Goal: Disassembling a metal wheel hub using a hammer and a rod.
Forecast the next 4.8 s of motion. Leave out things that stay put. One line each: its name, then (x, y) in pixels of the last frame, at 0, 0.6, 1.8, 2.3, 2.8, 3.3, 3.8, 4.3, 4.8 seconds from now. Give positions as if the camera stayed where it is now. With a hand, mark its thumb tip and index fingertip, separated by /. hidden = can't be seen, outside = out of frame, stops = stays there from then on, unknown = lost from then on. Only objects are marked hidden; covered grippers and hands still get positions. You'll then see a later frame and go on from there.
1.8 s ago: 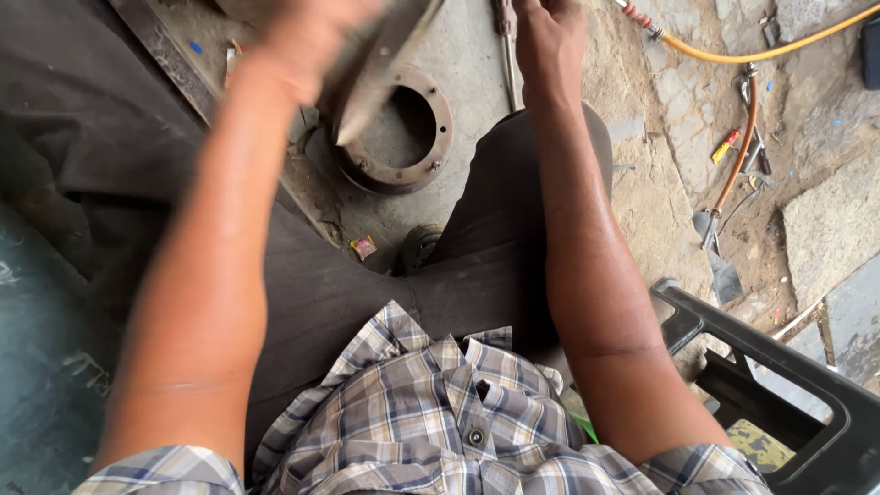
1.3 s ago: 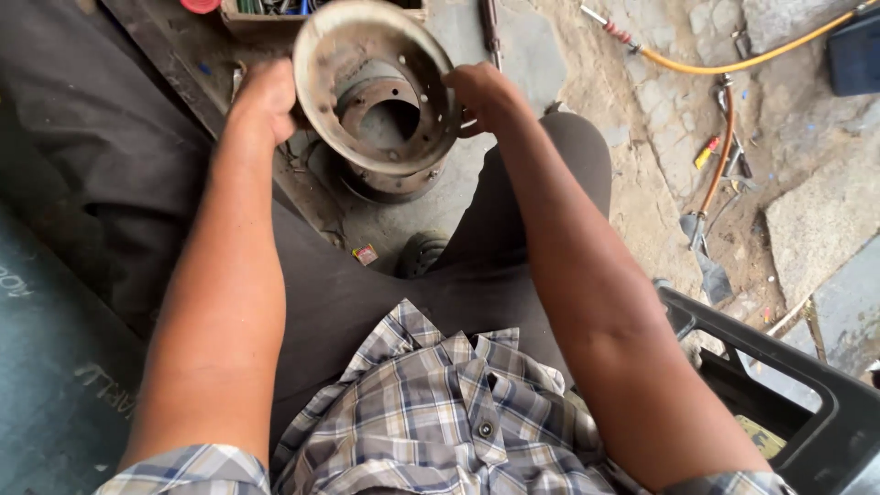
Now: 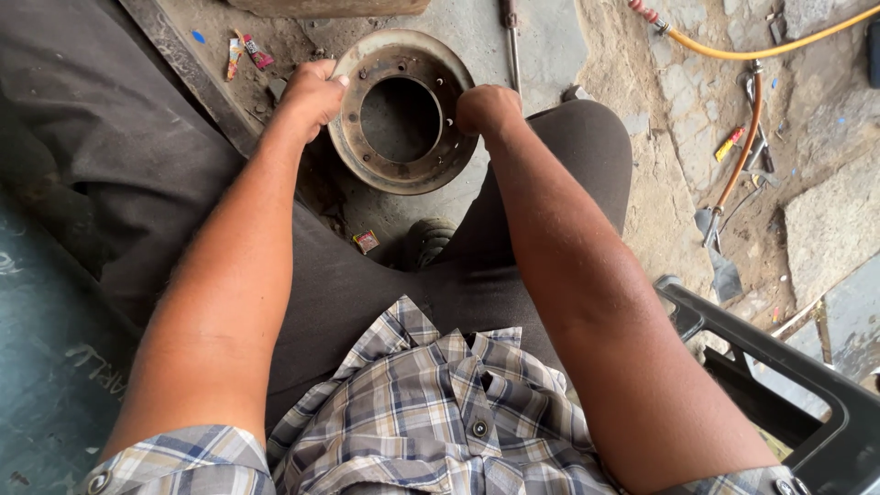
rusty metal wheel rim half: (403, 113) (447, 118) stops
left hand: (348, 79)/(352, 76) (88, 280)/(102, 276) (1, 253)/outside unknown
right hand: (473, 122)/(473, 125) outside (518, 16)/outside (550, 197)/(543, 185) (643, 242)/(611, 224) (863, 157)/(826, 165) (845, 139)/(749, 127) (681, 165)/(645, 142) (622, 23)/(621, 23)

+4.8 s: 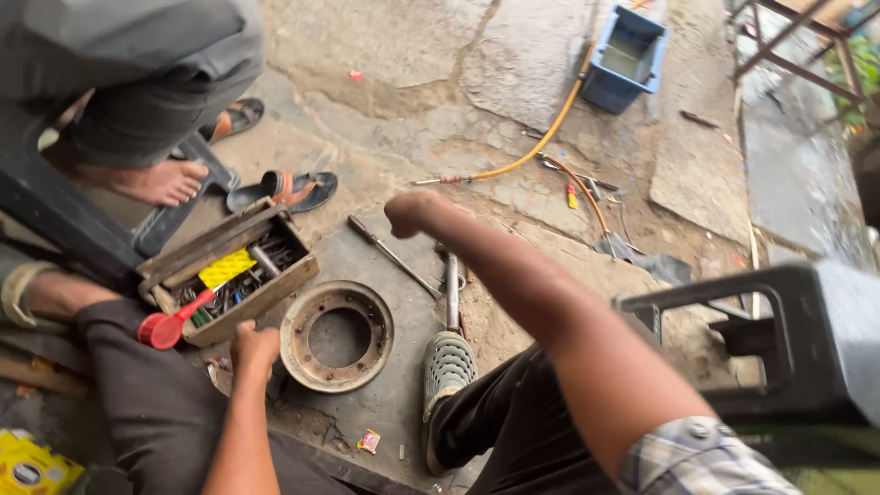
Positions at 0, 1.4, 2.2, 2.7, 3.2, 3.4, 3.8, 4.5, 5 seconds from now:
rusty metal wheel rim half: (337, 336) (332, 318) stops
left hand: (278, 324)/(261, 313) (279, 341)/(283, 342) (281, 337)/(282, 339) (282, 333)/(285, 333) (276, 333)/(283, 334) (281, 322)/(282, 334) (279, 321)/(286, 332) (283, 321)/(290, 323) (280, 318)/(286, 321)
right hand: (402, 228)/(405, 226) (386, 288)/(387, 281) (364, 277)/(363, 281) (360, 276)/(367, 285) (361, 273)/(363, 278) (345, 273)/(361, 288) (347, 269)/(362, 291) (355, 270)/(361, 277) (356, 268)/(362, 277)

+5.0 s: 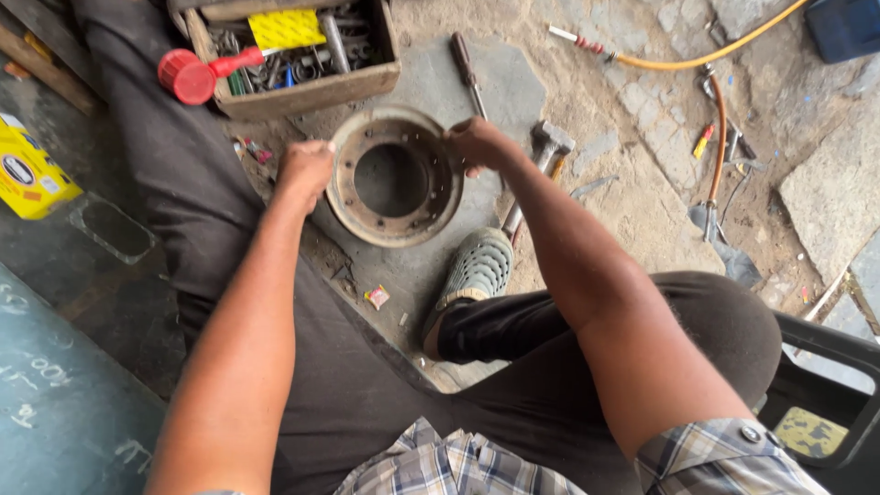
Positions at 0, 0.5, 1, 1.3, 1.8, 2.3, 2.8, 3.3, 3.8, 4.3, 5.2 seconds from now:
rusty metal wheel rim half: (393, 176) (395, 157) (393, 172) stops
left hand: (333, 146)/(337, 151) (327, 140)/(336, 146) (333, 152)/(339, 158) (332, 152)/(336, 155) (334, 158)/(341, 160) (331, 178)/(331, 180) (333, 176)/(341, 172) (332, 177)/(337, 171) (332, 179)/(336, 172) (338, 185)/(341, 173) (329, 182)/(338, 175)
right hand: (443, 132)/(443, 144) (442, 118)/(448, 142) (448, 147)/(452, 169) (447, 146)/(452, 168) (444, 149)/(448, 161) (453, 139)/(457, 140) (446, 142)/(448, 142) (445, 149)/(445, 146) (443, 149)/(440, 146) (450, 146)/(449, 149) (449, 147)/(447, 150)

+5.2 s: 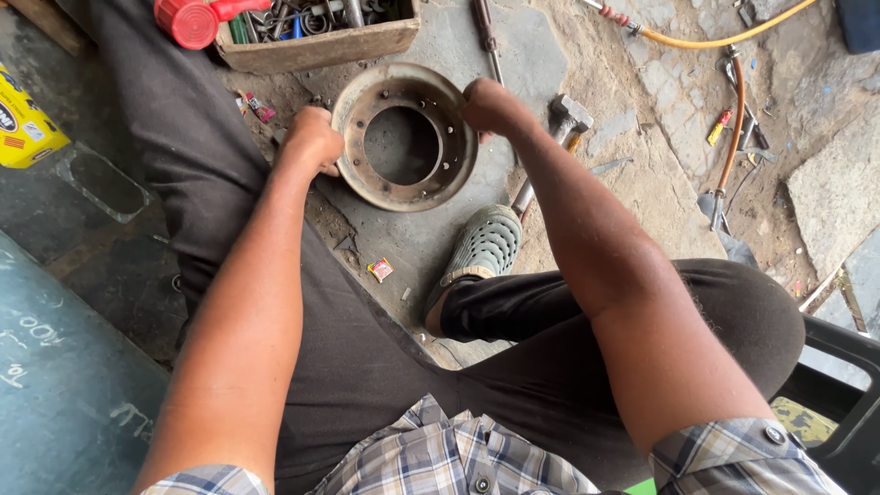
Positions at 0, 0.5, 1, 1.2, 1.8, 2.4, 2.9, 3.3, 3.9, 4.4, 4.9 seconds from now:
left hand: (334, 142)/(344, 136) (335, 146)/(348, 142) (337, 139)/(341, 136) (341, 139)/(341, 130) (342, 132)/(330, 112) (349, 126)/(333, 116) (347, 134)/(336, 113) (348, 137)/(343, 125) (349, 138)/(338, 115) (368, 136)/(346, 140) (360, 138)/(336, 142)
right hand: (462, 113)/(460, 117) (461, 110)/(461, 116) (461, 110)/(459, 117) (456, 109)/(457, 113) (462, 126)/(470, 130) (443, 108)/(450, 116) (446, 121)/(463, 115) (454, 138)/(456, 128) (445, 122)/(462, 130) (450, 92)/(463, 118) (444, 110)/(460, 133)

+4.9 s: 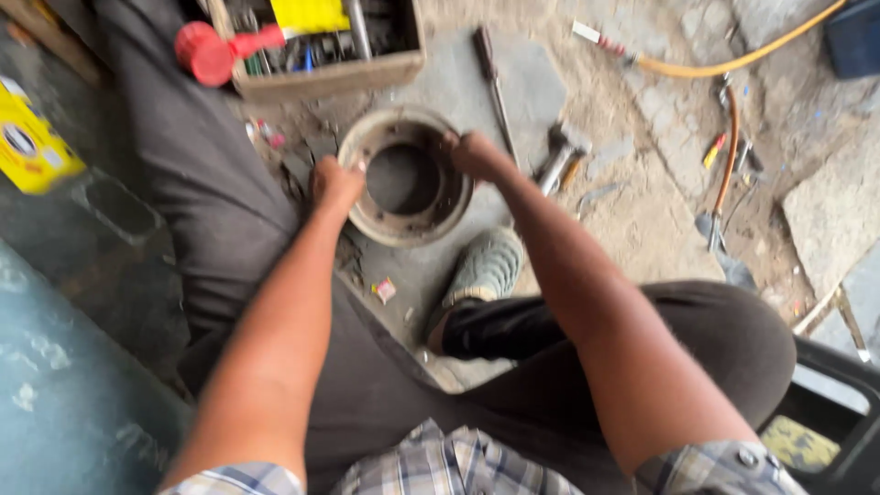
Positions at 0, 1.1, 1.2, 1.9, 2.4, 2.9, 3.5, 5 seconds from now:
left hand: (363, 161)/(340, 165) (349, 176)/(342, 169) (351, 176)/(342, 169) (363, 171)/(342, 172) stops

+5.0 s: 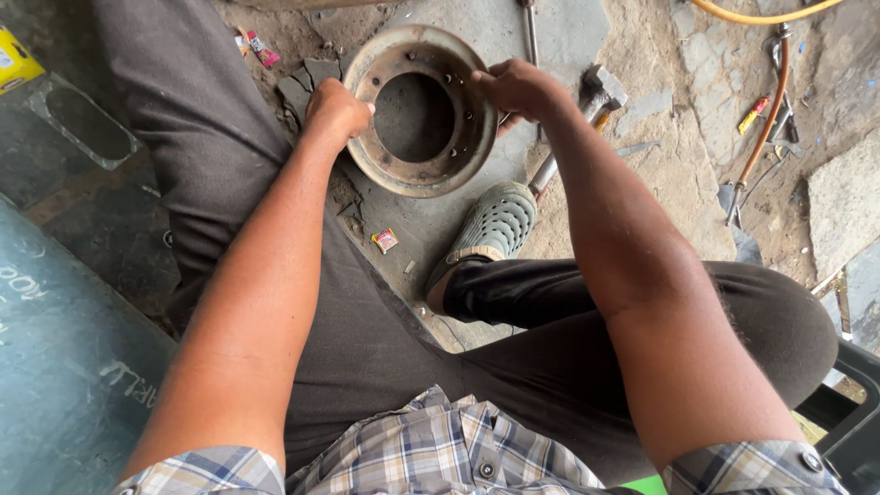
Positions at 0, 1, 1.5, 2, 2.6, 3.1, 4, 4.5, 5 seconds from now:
metal-handled hammer: (577, 124) (577, 124) (577, 124) (595, 111) (411, 130) (372, 118) (384, 119) (372, 63) (363, 102)
left hand: (372, 110)/(347, 107) (363, 107)/(349, 82) (358, 87)/(348, 88) (327, 55)/(346, 78) (314, 85)/(336, 89) (312, 82)/(327, 92) (313, 95)/(322, 97) stops
right hand: (473, 75)/(474, 87) (483, 46)/(480, 66) (494, 55)/(487, 70) (566, 124)/(573, 138) (436, 144)/(438, 172) (418, 89)/(400, 133) (429, 95)/(415, 139) outside/(425, 38) (405, 112)/(403, 140)

